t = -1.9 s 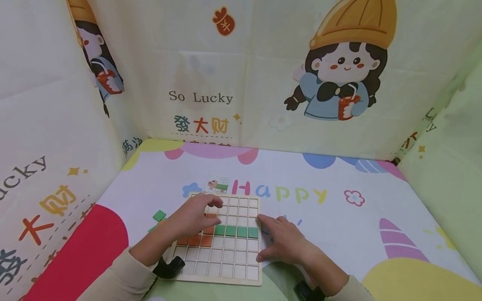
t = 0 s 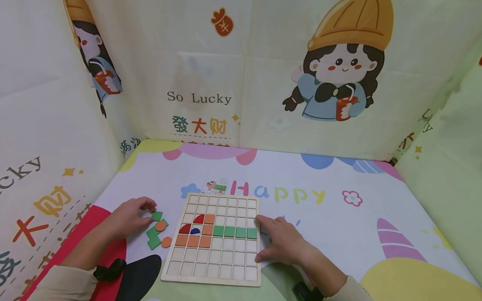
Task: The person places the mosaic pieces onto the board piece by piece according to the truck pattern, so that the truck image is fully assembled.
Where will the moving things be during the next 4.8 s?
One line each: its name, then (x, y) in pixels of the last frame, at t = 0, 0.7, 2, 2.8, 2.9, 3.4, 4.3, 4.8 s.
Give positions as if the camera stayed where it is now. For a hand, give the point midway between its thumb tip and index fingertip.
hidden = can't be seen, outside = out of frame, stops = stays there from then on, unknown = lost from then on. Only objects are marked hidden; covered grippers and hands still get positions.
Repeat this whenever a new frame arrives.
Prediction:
green square tile: (157, 216) (156, 210) (208, 225) (238, 239) (241, 240) (246, 243) (252, 245) (252, 245)
left hand: (151, 219) (150, 214) (205, 228) (237, 242) (239, 243) (244, 246) (249, 248) (252, 246)

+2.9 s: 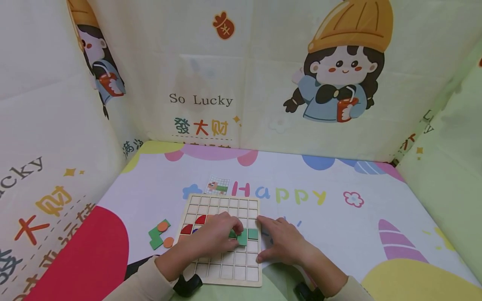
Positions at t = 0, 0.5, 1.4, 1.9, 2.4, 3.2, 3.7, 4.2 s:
green square tile: (242, 240) (247, 244) (253, 245) stops
left hand: (240, 243) (245, 247) (251, 248) (253, 246) (251, 242) (213, 220) (196, 222) (175, 220)

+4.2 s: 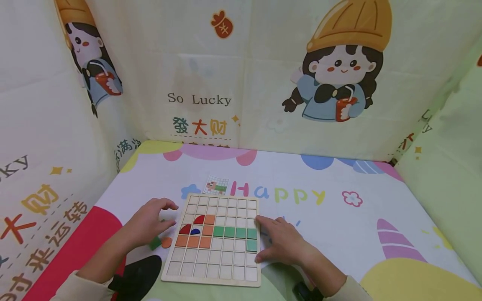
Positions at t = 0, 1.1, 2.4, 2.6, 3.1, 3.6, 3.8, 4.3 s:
green square tile: hidden (164, 223) (164, 222) (164, 222) (166, 221) (170, 216) (179, 218) (200, 227)
left hand: (174, 221) (161, 226) (162, 227) (160, 227) (163, 226) (167, 222) (176, 223) (199, 230)

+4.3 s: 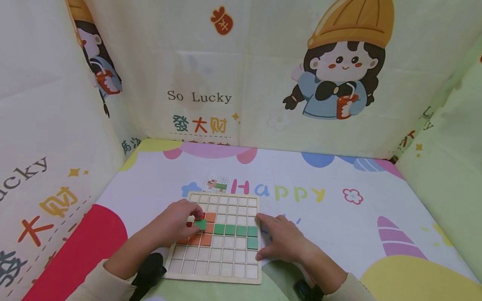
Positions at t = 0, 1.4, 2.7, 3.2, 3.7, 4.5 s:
green square tile: (201, 225) (239, 240) stops
left hand: (200, 228) (240, 244) (241, 247) (237, 240) (211, 227) (165, 227)

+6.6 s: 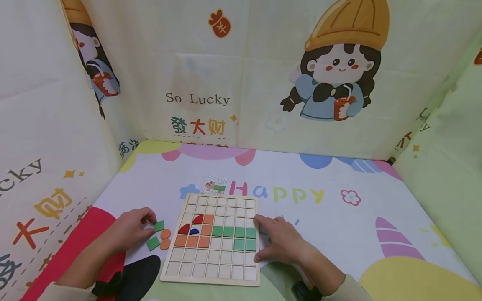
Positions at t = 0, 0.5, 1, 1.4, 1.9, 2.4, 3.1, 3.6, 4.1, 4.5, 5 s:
green square tile: (159, 226) (163, 221) (179, 224) (190, 228) (204, 232) (216, 236) (227, 242) stops
left hand: (152, 233) (157, 227) (173, 230) (186, 233) (199, 236) (211, 239) (223, 245) stops

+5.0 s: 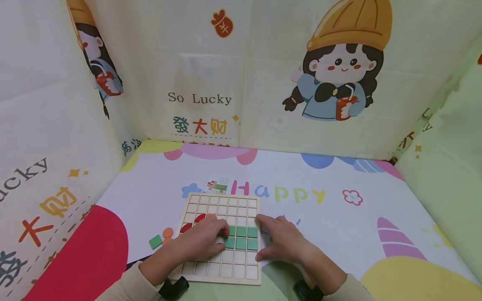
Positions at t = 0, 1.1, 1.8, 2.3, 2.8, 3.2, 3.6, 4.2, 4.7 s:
green square tile: (156, 242) (156, 242) (156, 242) (156, 242) (156, 241) (158, 237) (158, 234) (179, 232) (198, 234)
left hand: (225, 246) (189, 231) (171, 233) (160, 237) (154, 243) (154, 242) (154, 240) (177, 237) (197, 238)

